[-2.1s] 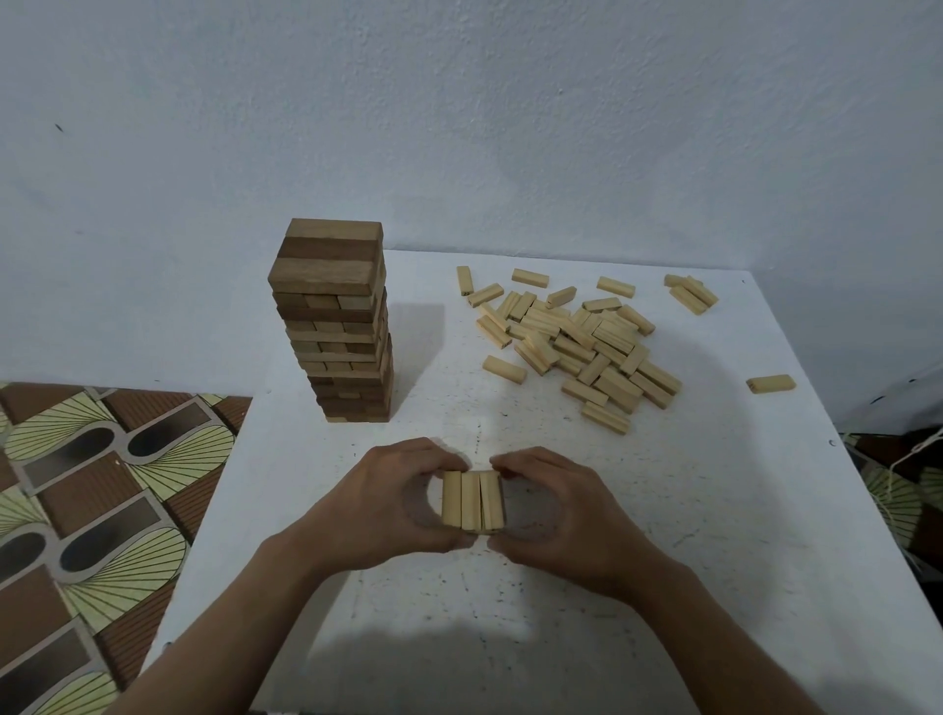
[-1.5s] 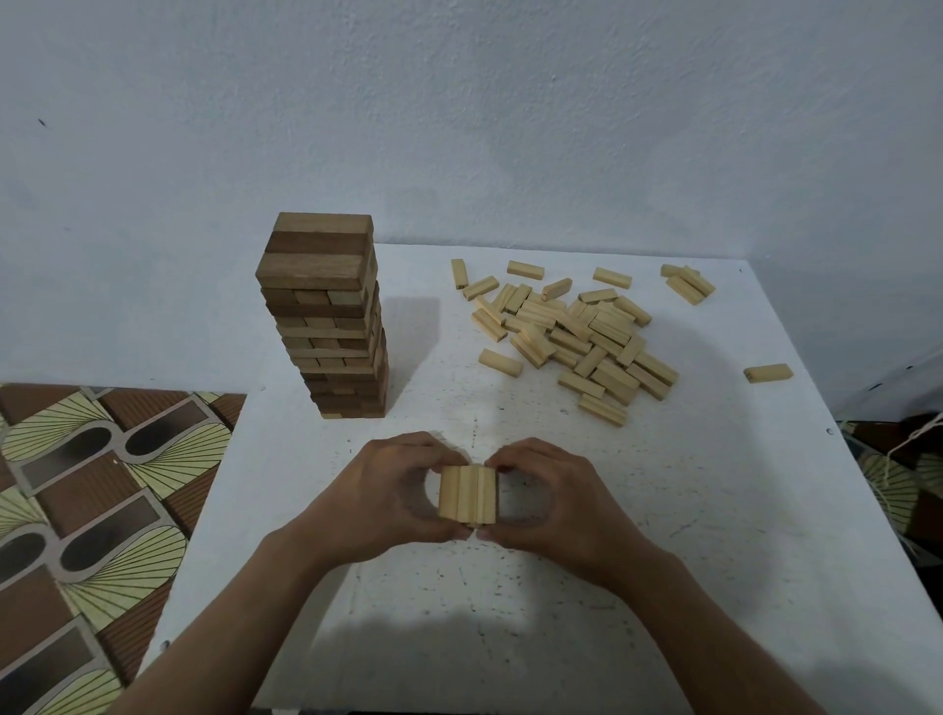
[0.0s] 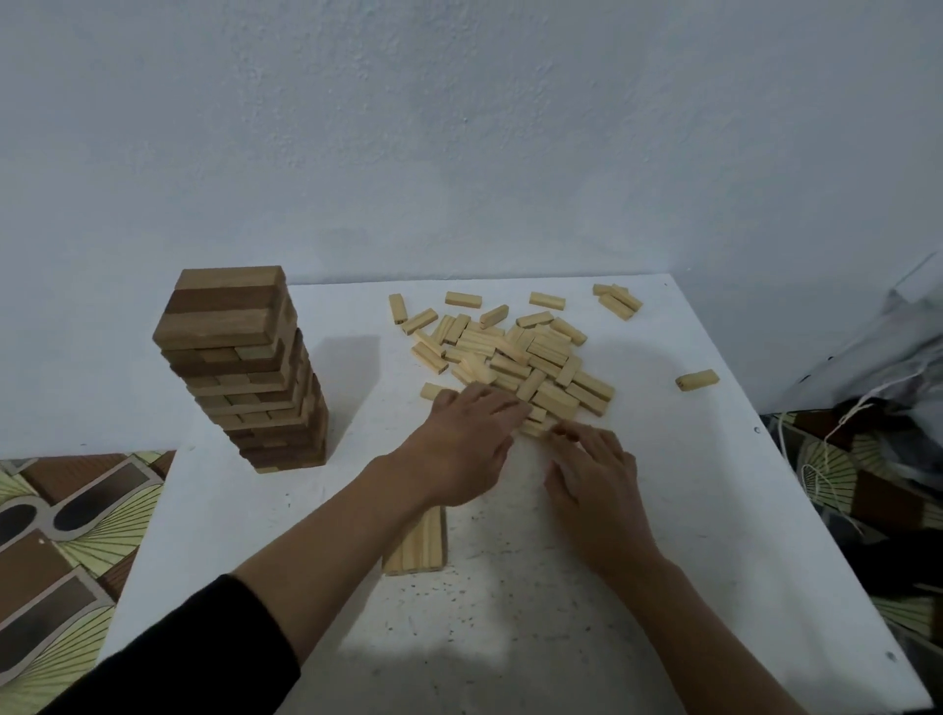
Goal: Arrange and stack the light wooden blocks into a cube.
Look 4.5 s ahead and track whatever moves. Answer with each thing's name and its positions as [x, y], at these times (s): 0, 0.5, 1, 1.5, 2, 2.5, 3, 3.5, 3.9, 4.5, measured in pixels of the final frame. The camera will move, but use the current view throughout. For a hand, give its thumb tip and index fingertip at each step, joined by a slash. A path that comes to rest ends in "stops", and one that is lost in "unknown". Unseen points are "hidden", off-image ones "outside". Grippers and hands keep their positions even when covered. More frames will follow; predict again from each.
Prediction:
row of three light wooden blocks: [533, 423] [495, 437] [478, 440] [479, 455] [526, 467] [601, 491] [596, 494] stops
left hand: [510, 430]/[530, 397] [476, 453]/[491, 444] [473, 455]/[474, 422] [481, 479]/[477, 431] [542, 480]/[520, 441] [607, 530]/[575, 455] [575, 544]/[550, 480] [578, 518]/[552, 463] [568, 514]/[549, 467] [570, 518]/[546, 471]
right hand: [556, 467]/[549, 437] [549, 453]/[538, 416] [523, 451]/[505, 415] [506, 463]/[486, 440] [548, 460]/[540, 432] [623, 512]/[628, 454] [617, 527]/[625, 463] [624, 518]/[625, 458] [618, 515]/[619, 456] [616, 515]/[619, 459]

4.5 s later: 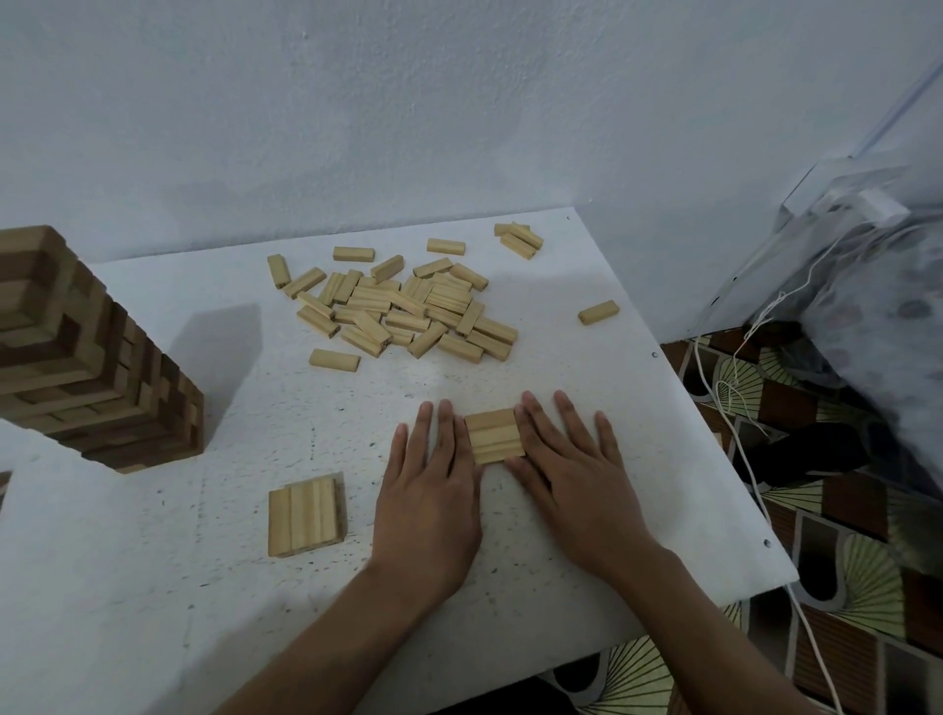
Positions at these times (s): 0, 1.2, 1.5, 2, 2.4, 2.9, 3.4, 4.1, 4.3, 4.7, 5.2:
row of three light wooden blocks: [494, 436] [484, 434] [390, 443] [295, 503] [298, 509] [297, 511] [293, 512] [295, 512] [296, 513] [301, 512] [306, 509]
left hand: [475, 468]/[451, 424] [481, 456]/[464, 405] [376, 480]/[369, 426] [273, 546]/[282, 479] [283, 558]/[284, 490] [280, 562]/[285, 477] [295, 561]/[299, 474] [297, 558]/[299, 491] [299, 557]/[300, 492] [308, 557]/[308, 486] [314, 548]/[306, 491]
right hand: [515, 458]/[520, 402] [488, 454]/[488, 405] [395, 471]/[394, 408] [300, 537]/[302, 462] [297, 543]/[301, 461] [296, 551]/[302, 453] [286, 558]/[300, 457] [290, 561]/[309, 482] [290, 557]/[310, 483] [300, 557]/[314, 480] [306, 550]/[320, 493]

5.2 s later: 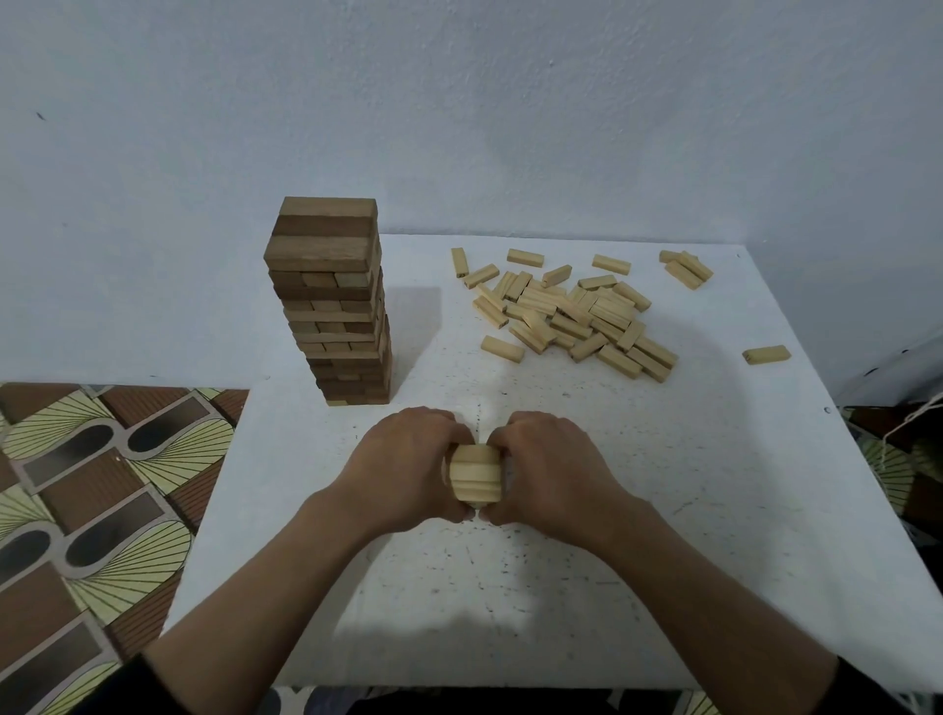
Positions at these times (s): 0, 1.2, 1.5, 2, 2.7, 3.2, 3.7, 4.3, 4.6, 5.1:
left hand: [478, 508]/[474, 457] [476, 516]/[479, 452] [475, 519]/[478, 430] [485, 534]/[443, 434] [451, 509]/[440, 442] [448, 506]/[445, 452] stops
right hand: [473, 507]/[486, 462] [474, 513]/[490, 465] [476, 509]/[488, 453] [496, 521]/[526, 431] [501, 515]/[514, 443] [501, 513]/[508, 450] stops

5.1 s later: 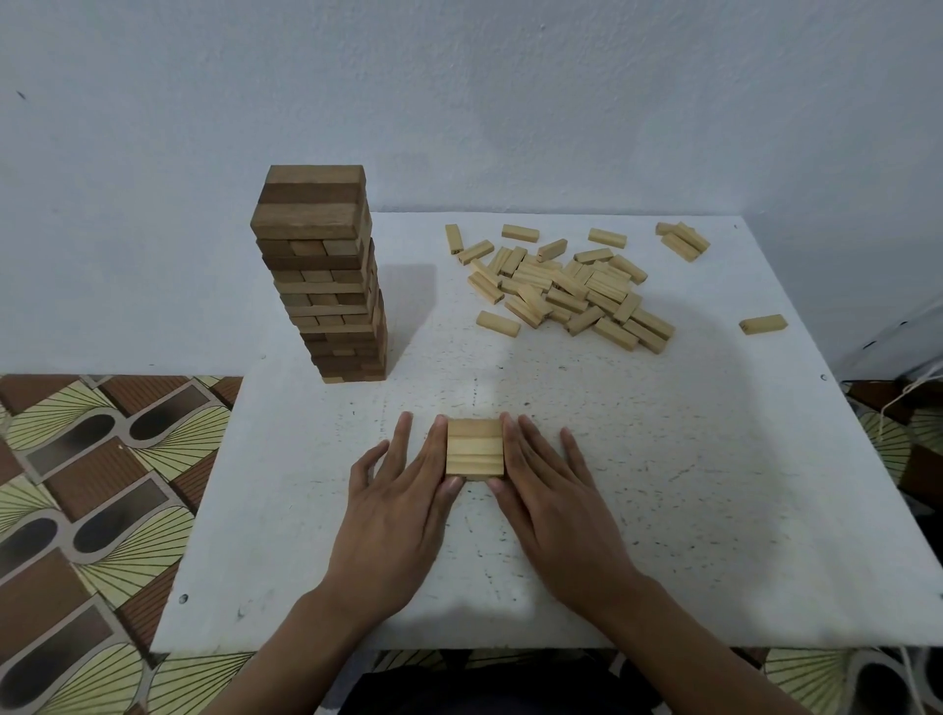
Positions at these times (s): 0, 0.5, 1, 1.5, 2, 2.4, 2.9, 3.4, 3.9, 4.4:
left hand: [452, 475]/[446, 421] [458, 491]/[442, 388] [475, 492]/[473, 422] [475, 480]/[474, 426] [471, 486]/[474, 432] [471, 486]/[478, 429] [470, 487]/[442, 394] [426, 448]/[443, 418] [432, 460]/[455, 428] [441, 462]/[461, 423]
right hand: [495, 477]/[507, 417] [485, 490]/[494, 405] [475, 490]/[484, 434] [474, 484]/[482, 434] [476, 483]/[479, 433] [478, 486]/[482, 435] [506, 472]/[516, 407] [498, 480]/[508, 422] [483, 487]/[506, 420] [474, 486]/[507, 412]

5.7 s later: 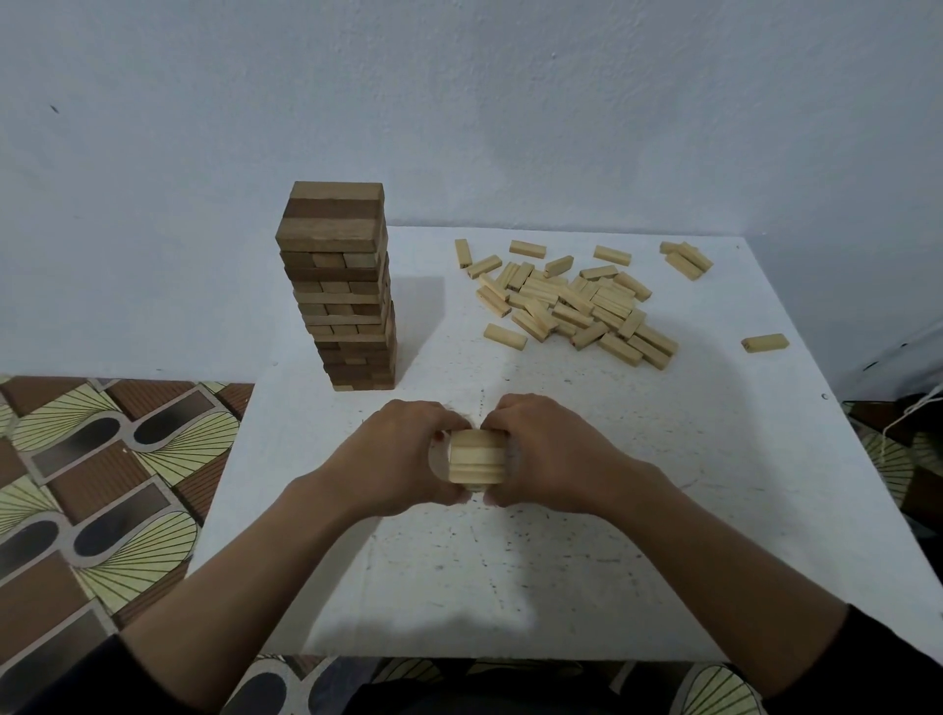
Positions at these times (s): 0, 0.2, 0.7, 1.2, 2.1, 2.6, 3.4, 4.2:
small stack of light wooden blocks: [477, 460] [477, 460] [477, 461] [478, 461] [544, 444] [692, 411] stops
row of three light wooden blocks: [477, 456] [477, 456] [477, 456] [478, 457] [543, 441] [689, 408] [698, 407] [700, 403]
left hand: [476, 496]/[478, 432] [476, 498]/[477, 434] [470, 495]/[474, 443] [472, 494]/[478, 444] [542, 478]/[534, 440] [689, 439]/[663, 411] [697, 438]/[677, 395] [623, 327]/[635, 325]
right hand: [477, 496]/[481, 443] [479, 497]/[484, 442] [482, 490]/[482, 443] [481, 492]/[479, 440] [546, 475]/[542, 434] [694, 444]/[683, 399] [704, 446]/[691, 396] [751, 330]/[749, 340]

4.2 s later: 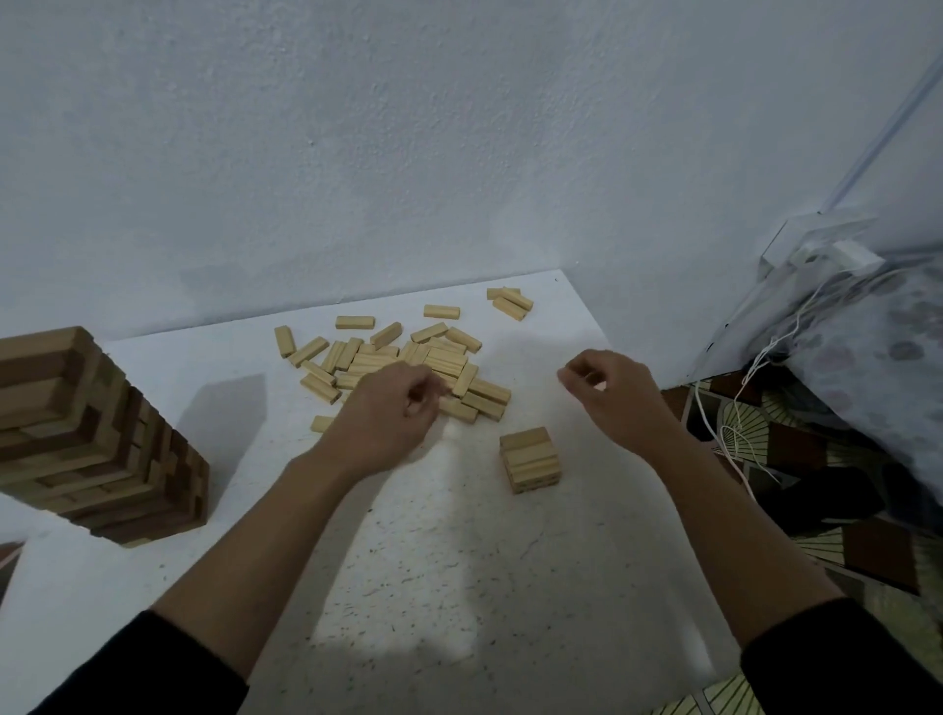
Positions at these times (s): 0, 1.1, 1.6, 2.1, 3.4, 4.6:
row of three light wooden blocks: [469, 405] [423, 448] [341, 496] [312, 547] [312, 549] [456, 455]
single light wooden block: [592, 377] [544, 371] stops
left hand: [439, 395]/[450, 391] [389, 478]/[432, 458] [300, 516]/[351, 500] [315, 583]/[305, 515] [329, 588]/[323, 516] [471, 488]/[455, 424]
right hand: [559, 370]/[564, 377] [450, 429]/[460, 439] [388, 479]/[385, 483] [331, 577]/[333, 490] [317, 589]/[317, 521] [470, 490]/[452, 427]

